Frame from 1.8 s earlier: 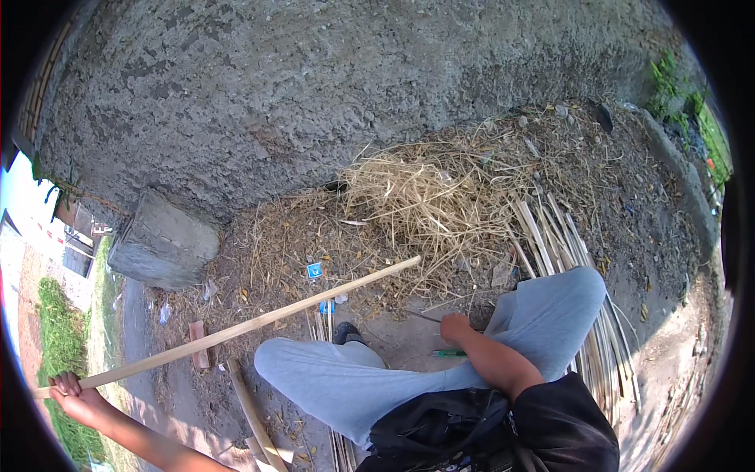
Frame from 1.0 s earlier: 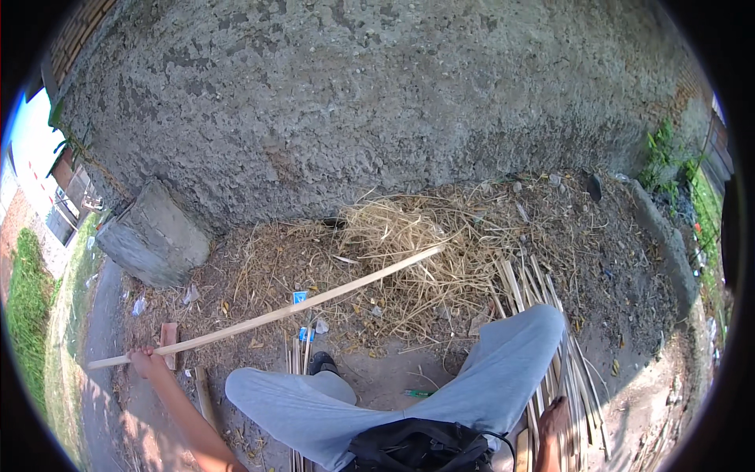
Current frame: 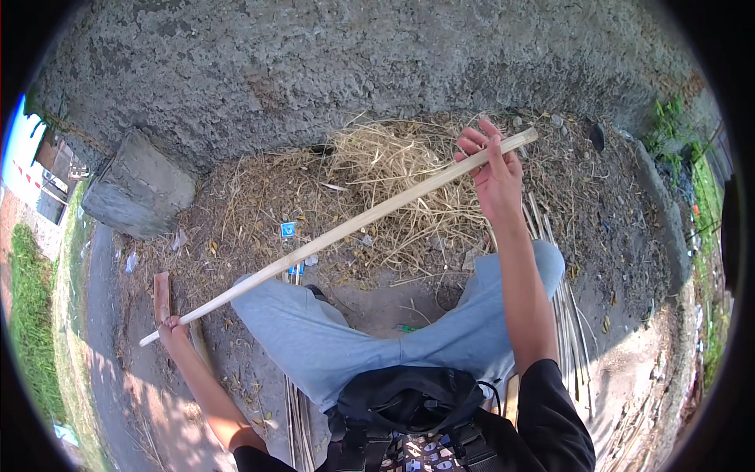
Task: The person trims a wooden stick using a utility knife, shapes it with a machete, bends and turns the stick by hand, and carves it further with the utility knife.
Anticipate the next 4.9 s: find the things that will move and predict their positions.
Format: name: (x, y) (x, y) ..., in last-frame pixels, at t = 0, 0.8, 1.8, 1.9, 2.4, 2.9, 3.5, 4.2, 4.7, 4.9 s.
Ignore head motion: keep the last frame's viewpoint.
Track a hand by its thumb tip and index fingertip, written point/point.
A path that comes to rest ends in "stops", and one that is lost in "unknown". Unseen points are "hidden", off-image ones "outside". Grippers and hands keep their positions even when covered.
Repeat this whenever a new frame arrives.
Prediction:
long flat bamboo stick: (336, 234) (371, 233) (374, 230) (374, 230) (372, 233) (376, 233) (369, 236) (344, 224) (369, 244) (374, 249)
left hand: (160, 319)/(163, 318) (389, 430)/(385, 403) (319, 404)/(315, 405) (315, 409)/(311, 403) (403, 401)/(412, 378) (449, 389)/(451, 380) (474, 367)/(470, 359) (283, 254)/(279, 235) (286, 294)/(284, 282) (286, 304)/(284, 290)
right hand: (501, 136)/(481, 124) (484, 167)/(475, 174) (500, 167)/(490, 175) (500, 166)/(490, 173) (491, 164)/(481, 171) (489, 163)/(481, 171) (493, 165)/(483, 172) (527, 164)/(514, 169) (537, 165)/(515, 157) (531, 166)/(518, 152)

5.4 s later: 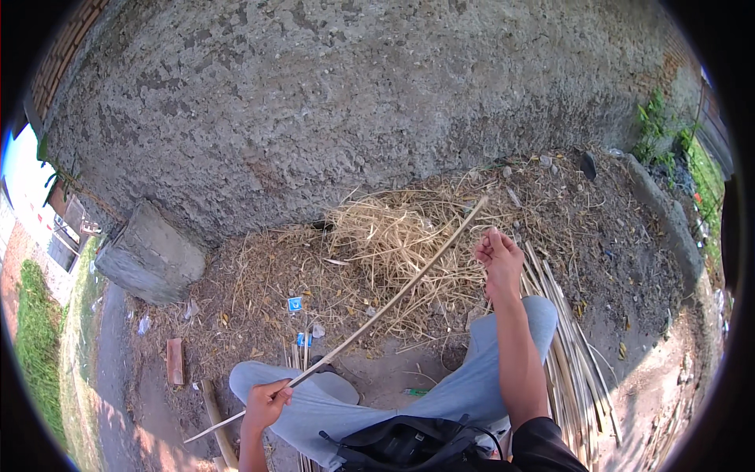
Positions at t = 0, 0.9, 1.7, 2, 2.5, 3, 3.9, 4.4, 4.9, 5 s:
long flat bamboo stick: (354, 337) (309, 311) (365, 297) (379, 280) (398, 266) (409, 270) (422, 273) (418, 277) (424, 273) (424, 273)
left hand: (291, 392)/(291, 390) (283, 344)/(284, 352) (350, 313)/(349, 299) (368, 286)/(367, 278) (404, 277)/(398, 253) (402, 272)/(401, 271) (404, 282)/(403, 279) (398, 288)/(395, 290) stops
right hand: (493, 229)/(484, 233) (425, 290)/(433, 272) (424, 262)/(417, 267) (446, 251)/(440, 256) (466, 246)/(458, 253) (468, 243)/(463, 252) (469, 244)/(458, 253) stops

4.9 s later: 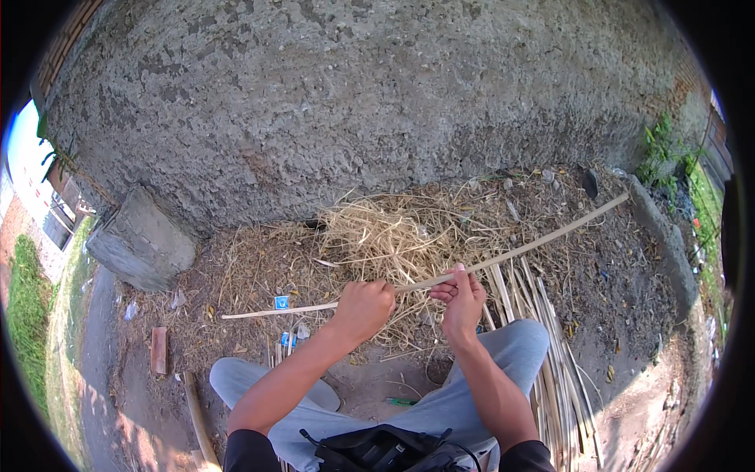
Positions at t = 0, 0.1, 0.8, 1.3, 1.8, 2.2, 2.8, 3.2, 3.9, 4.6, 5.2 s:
long flat bamboo stick: (413, 287) (413, 287) (414, 287) (408, 289) (395, 276) (393, 272) (386, 289) (367, 301) (367, 298) (364, 294) (349, 307)
left hand: (389, 299)/(383, 298) (390, 300)/(384, 297) (393, 296)/(384, 292) (403, 297)/(395, 294) (356, 294)/(361, 293) (329, 311)/(318, 293) (302, 321)/(297, 313) (268, 321)/(255, 328) (275, 321)/(267, 321) (285, 332)/(274, 325) (306, 328)/(292, 328)
right hand: (462, 266)/(450, 272) (464, 266)/(452, 273) (464, 264)/(453, 271) (471, 263)/(458, 270) (482, 258)/(470, 265) (492, 256)/(479, 257) (482, 255)/(460, 252) (435, 274)/(427, 269) (440, 268)/(435, 268) (432, 275)/(434, 284) (402, 300)/(402, 281)

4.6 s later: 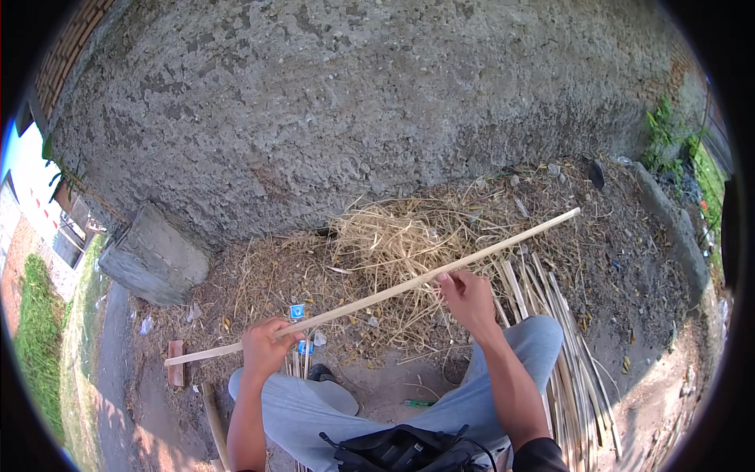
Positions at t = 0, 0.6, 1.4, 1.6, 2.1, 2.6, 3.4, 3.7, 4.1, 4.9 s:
long flat bamboo stick: (377, 297) (364, 310) (394, 220) (542, 211) (444, 266) (428, 271) (402, 308) (398, 311) (406, 304) (406, 304)
left hand: (302, 338)/(290, 332) (323, 333)/(309, 334) (310, 304)/(297, 293) (304, 322)/(295, 313) (372, 305)/(359, 273) (366, 313)/(371, 297) (366, 340)/(363, 318) (361, 331)/(362, 327) (343, 307)/(340, 308) (363, 330)/(362, 330)
right hand: (444, 275)/(446, 284) (415, 301)/(414, 282) (452, 252)/(456, 241) (518, 225)/(507, 216) (480, 245)/(477, 249) (467, 252)/(458, 248) (414, 294)/(414, 295) (408, 299)/(408, 300) (411, 295)/(412, 298) (413, 292)/(414, 299)

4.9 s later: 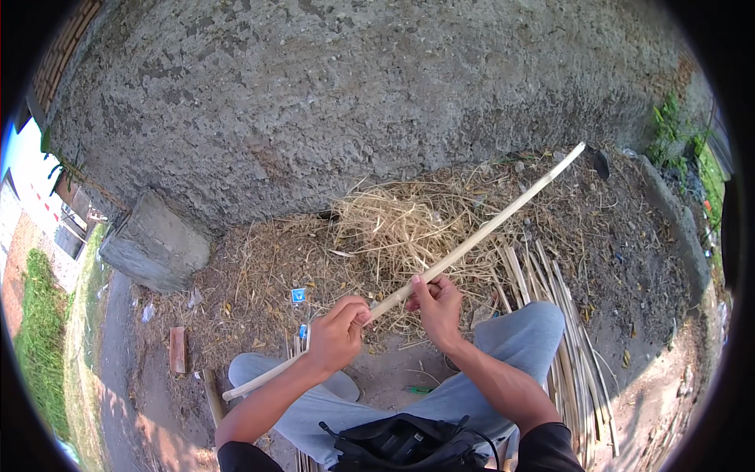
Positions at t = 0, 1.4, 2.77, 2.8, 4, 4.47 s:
long flat bamboo stick: (409, 289) (387, 305) (317, 321) (317, 321) (301, 324) (302, 330)
left hand: (366, 315)/(364, 315) (367, 333)/(376, 342) (299, 358)/(313, 367) (300, 357)/(313, 365) (293, 354)/(308, 360) (293, 362)/(308, 367)
right hand: (417, 277)/(418, 284) (392, 302)/(387, 309) (501, 425)/(501, 433) (500, 423)/(501, 432) (469, 410)/(473, 407) (432, 394)/(431, 387)

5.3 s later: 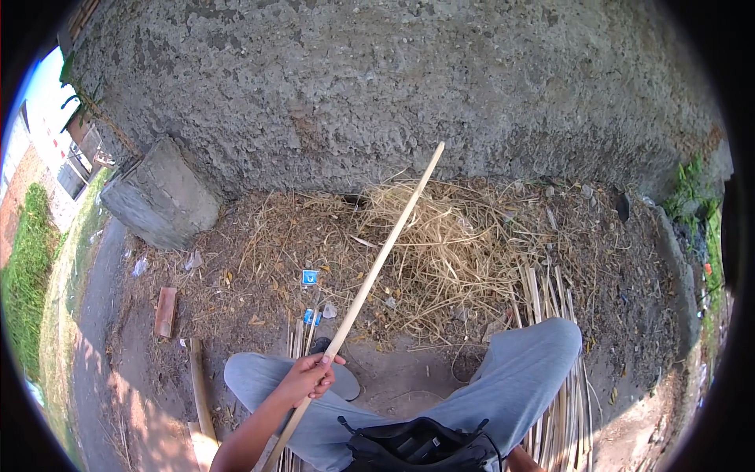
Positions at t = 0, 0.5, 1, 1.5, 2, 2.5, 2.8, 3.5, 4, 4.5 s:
long flat bamboo stick: (350, 315) (374, 289) (406, 290) (392, 299) (398, 309) (399, 307) (397, 306) (400, 286) stops
green utility knife: (505, 357) (590, 295) (431, 311) (404, 316) (411, 324) (414, 326) (416, 326) (424, 305) (430, 298) (438, 290)
left hand: (329, 360)/(342, 365) (375, 324)/(371, 329) (400, 343)/(390, 348) (391, 351)/(381, 351) (397, 355)/(386, 354) (394, 359)/(384, 358) (388, 359)/(381, 355) (393, 344)/(388, 337) stops
right hand: (495, 406)/(500, 406) (582, 297)/(583, 288) (427, 324)/(428, 310) (402, 332)/(404, 315) (406, 344)/(412, 339) (399, 352)/(408, 348) (397, 349)/(407, 345) (404, 321)/(412, 318) (408, 312)/(417, 311) (414, 298)/(425, 299)

